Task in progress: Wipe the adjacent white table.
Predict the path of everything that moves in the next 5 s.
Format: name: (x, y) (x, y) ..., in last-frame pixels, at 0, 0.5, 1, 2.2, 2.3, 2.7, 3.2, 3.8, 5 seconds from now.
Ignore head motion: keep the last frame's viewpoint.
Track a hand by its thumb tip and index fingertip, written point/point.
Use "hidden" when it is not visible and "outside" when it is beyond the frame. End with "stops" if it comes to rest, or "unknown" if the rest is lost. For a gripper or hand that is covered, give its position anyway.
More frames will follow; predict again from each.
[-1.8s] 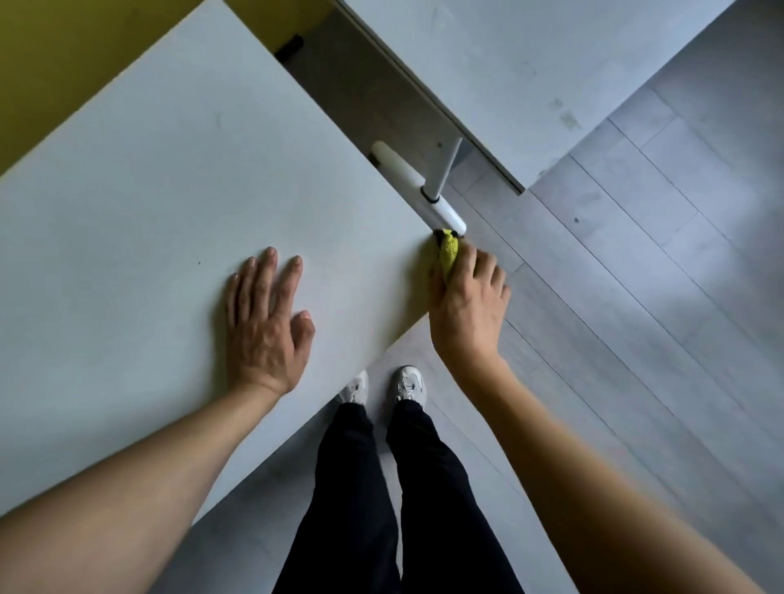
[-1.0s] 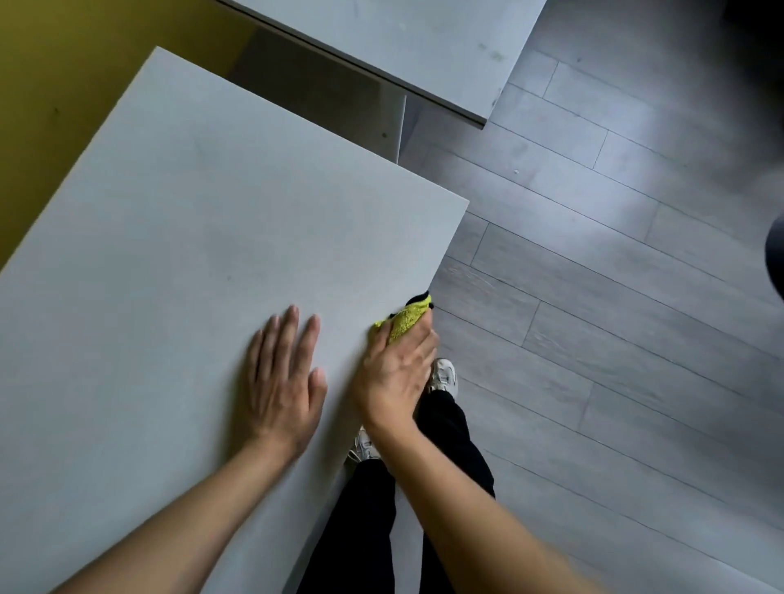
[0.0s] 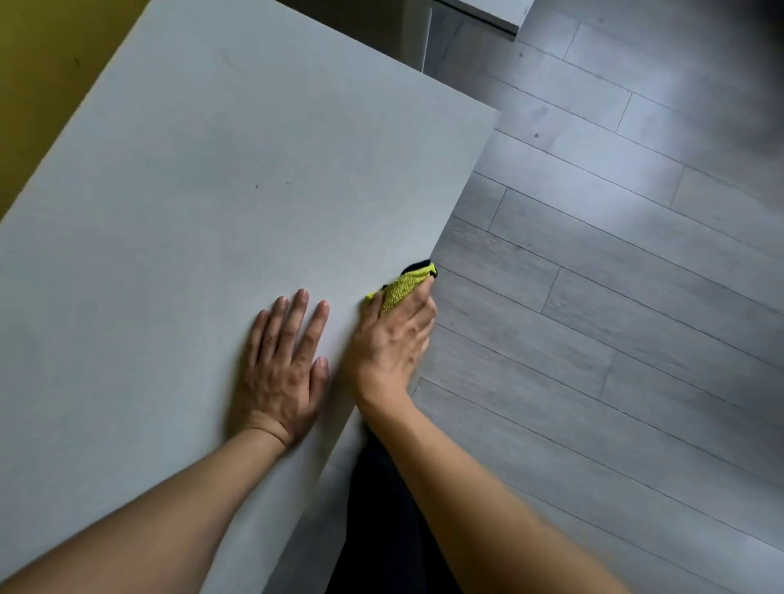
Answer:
yellow cleaning cloth with black trim: (405, 287) (482, 133) (394, 307) (404, 283) (405, 285) (296, 508) (377, 346) outside outside
left hand: (320, 353)/(318, 304) (319, 353)/(317, 303) (315, 350)/(317, 302) (232, 506)/(241, 453) (186, 559)/(194, 502) outside/(169, 534) (163, 592)/(173, 530) (165, 592)/(172, 530) outside
right hand: (380, 290)/(434, 277) (462, 141)/(507, 134) (369, 312)/(423, 297) (384, 292)/(431, 280) (385, 295)/(430, 283) (264, 517)/(328, 487) (354, 355)/(404, 341) outside/(278, 585) outside

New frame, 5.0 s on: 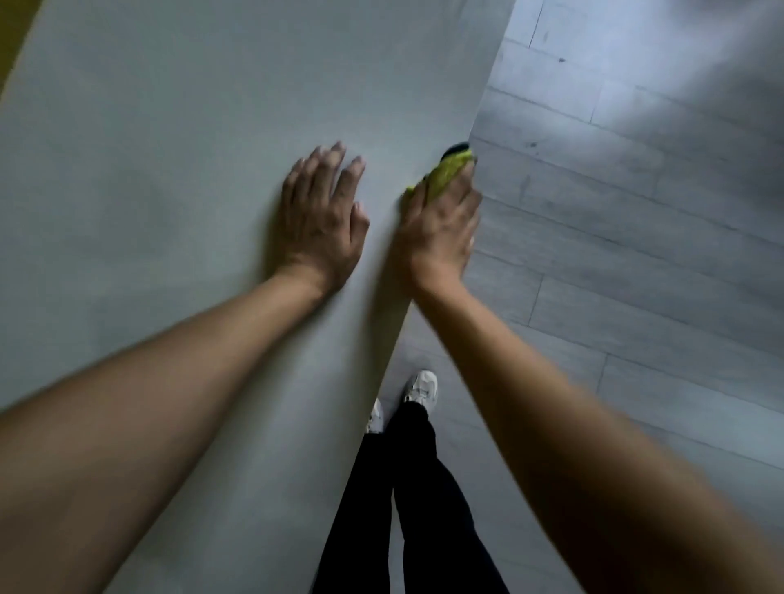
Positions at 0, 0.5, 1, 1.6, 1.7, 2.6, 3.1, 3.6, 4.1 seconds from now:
yellow cleaning cloth with black trim: (446, 173) (429, 225) (369, 393) (359, 421) (323, 517) (351, 442) outside outside (234, 498)
left hand: (356, 204)/(351, 165) (262, 429)/(255, 372) (234, 486)/(228, 427) (207, 548)/(199, 483) (208, 547)/(201, 483) (209, 545)/(200, 483) (201, 551)/(201, 484) outside outside/(226, 584)
right hand: (422, 180)/(474, 161) (402, 239)/(456, 219) (343, 402)/(400, 373) (330, 436)/(387, 408) (290, 537)/(351, 497) (326, 455)/(381, 429) outside outside (259, 537)/(205, 509)

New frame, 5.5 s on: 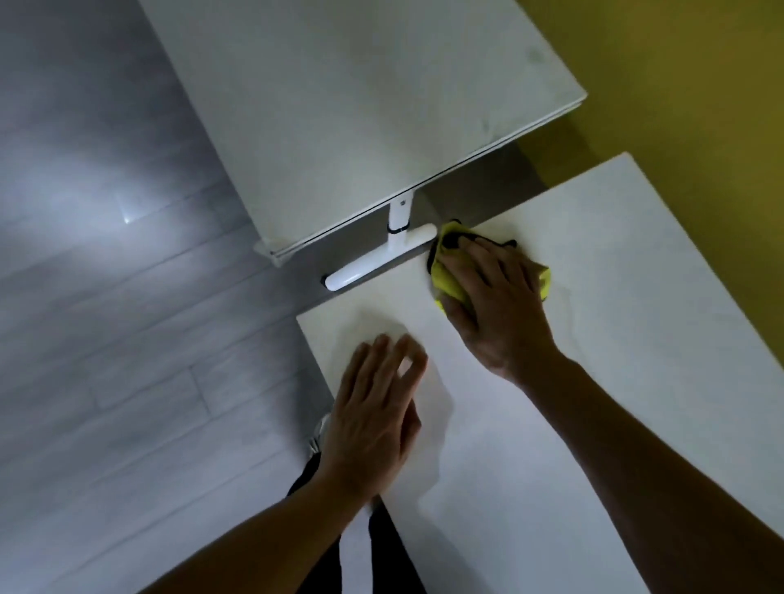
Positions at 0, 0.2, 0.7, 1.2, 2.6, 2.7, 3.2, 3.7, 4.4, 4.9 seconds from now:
yellow cleaning cloth with black trim: (478, 261) (385, 268) (434, 257) (335, 305) (427, 256) (434, 252) (592, 185) (628, 158) (700, 250) (717, 259)
left hand: (410, 398)/(416, 348) (404, 399)/(411, 353) (405, 397)/(414, 351) (405, 400)/(407, 356) (406, 403)/(416, 352) (406, 402)/(416, 353) (508, 365)/(514, 328) (570, 342)/(573, 289) stops
right hand: (445, 294)/(449, 258) (340, 298)/(344, 277) (401, 267)/(400, 251) (312, 329)/(305, 300) (396, 296)/(389, 271) (407, 290)/(398, 265) (547, 200)/(548, 189) (632, 149)/(640, 140) (692, 228)/(701, 230) (711, 237)/(705, 239)

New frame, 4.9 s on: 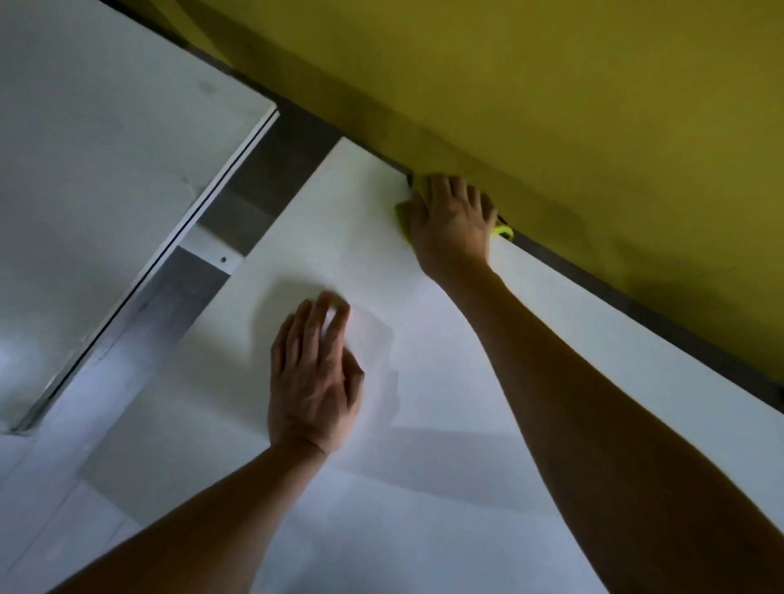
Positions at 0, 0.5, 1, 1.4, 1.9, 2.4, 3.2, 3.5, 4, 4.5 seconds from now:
yellow cleaning cloth with black trim: (441, 208) (524, 259) (574, 289) (693, 368) (600, 304) outside outside outside outside outside
left hand: (343, 355)/(336, 301) (345, 356)/(334, 301) (347, 360)/(337, 307) (496, 420)/(508, 376) (576, 479)/(582, 420) (617, 482)/(602, 432) (674, 504)/(683, 450) (678, 505)/(681, 448) (680, 507)/(685, 452) (707, 529)/(702, 484)
right hand: (414, 198)/(431, 191) (499, 246)/(512, 248) (544, 282)/(553, 274) (667, 348)/(678, 336) (564, 292)/(573, 284) outside outside outside (774, 441)/outside outside

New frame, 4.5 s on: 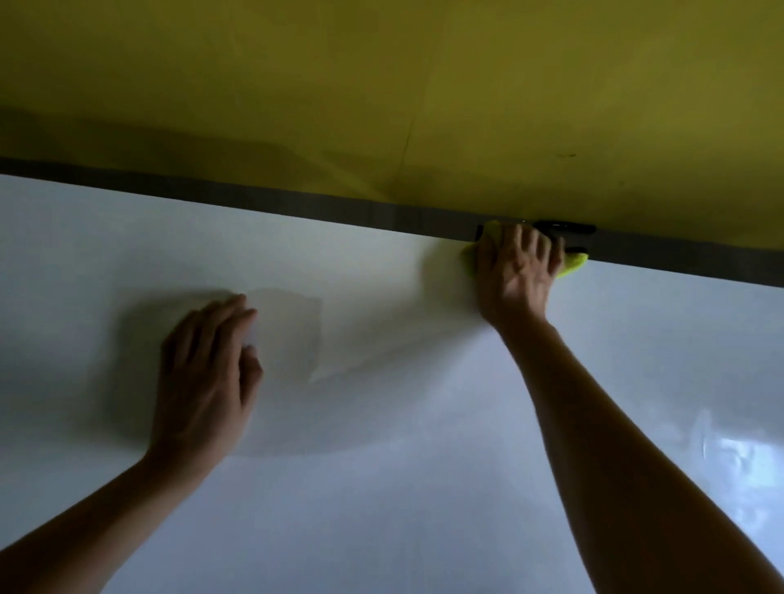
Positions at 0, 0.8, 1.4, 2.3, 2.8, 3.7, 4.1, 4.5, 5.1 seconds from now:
yellow cleaning cloth with black trim: (519, 250) (569, 258) (491, 249) (508, 255) (715, 280) (779, 276) outside outside outside
left hand: (245, 348)/(245, 312) (458, 385)/(470, 332) (457, 386)/(470, 334) (463, 384)/(465, 339) (650, 381)/(642, 338) (650, 371)/(652, 330) (647, 372)/(652, 330) (649, 373)/(651, 333) (652, 447)/(631, 393)
right hand: (488, 244)/(499, 247) (552, 251)/(549, 249) (455, 257)/(469, 238) (479, 268)/(485, 246) (692, 275)/(692, 272) (781, 273)/(780, 275) outside (742, 416)/(761, 392) (742, 554)/(770, 512)

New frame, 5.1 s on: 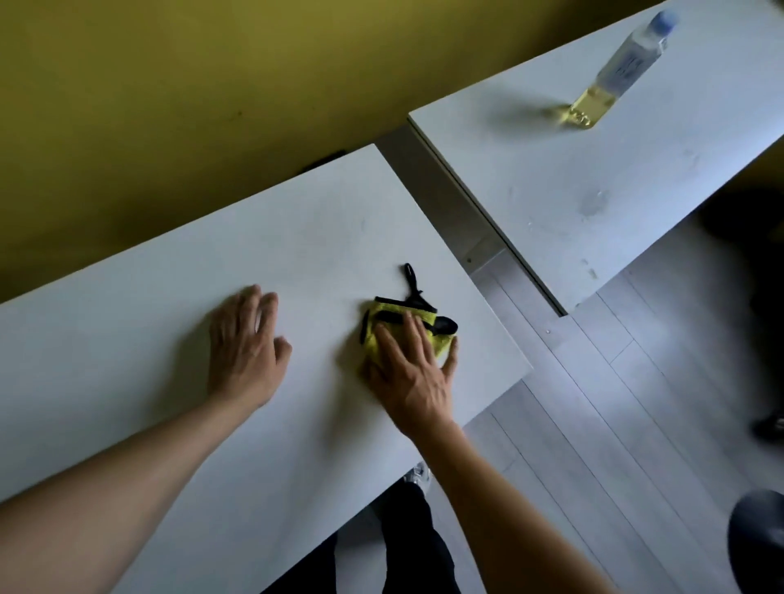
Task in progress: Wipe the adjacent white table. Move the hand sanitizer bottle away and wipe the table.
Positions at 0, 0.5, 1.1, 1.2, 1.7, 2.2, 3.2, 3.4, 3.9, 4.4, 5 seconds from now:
yellow cleaning cloth with black trim: (407, 328) (506, 330) (641, 245) (651, 223) (622, 230) (592, 237) (632, 175) (617, 173) (545, 168) (505, 126) (528, 89)
left hand: (280, 341)/(268, 308) (417, 412)/(404, 382) (550, 333)/(526, 310) (556, 316)/(534, 293) (553, 308)/(541, 285) (573, 303)/(556, 285) (571, 307)/(555, 294) (570, 300)/(554, 287) (546, 263)/(531, 235) (526, 217)/(507, 196) (524, 218)/(509, 193)
right hand: (368, 368)/(381, 326) (505, 363)/(497, 335) (634, 265)/(649, 231) (643, 244)/(661, 212) (601, 246)/(603, 220) (576, 253)/(570, 234) (615, 182)/(613, 161) (597, 189)/(595, 167) (531, 187)/(523, 164) (492, 146)/(481, 127) (508, 96)/(510, 85)

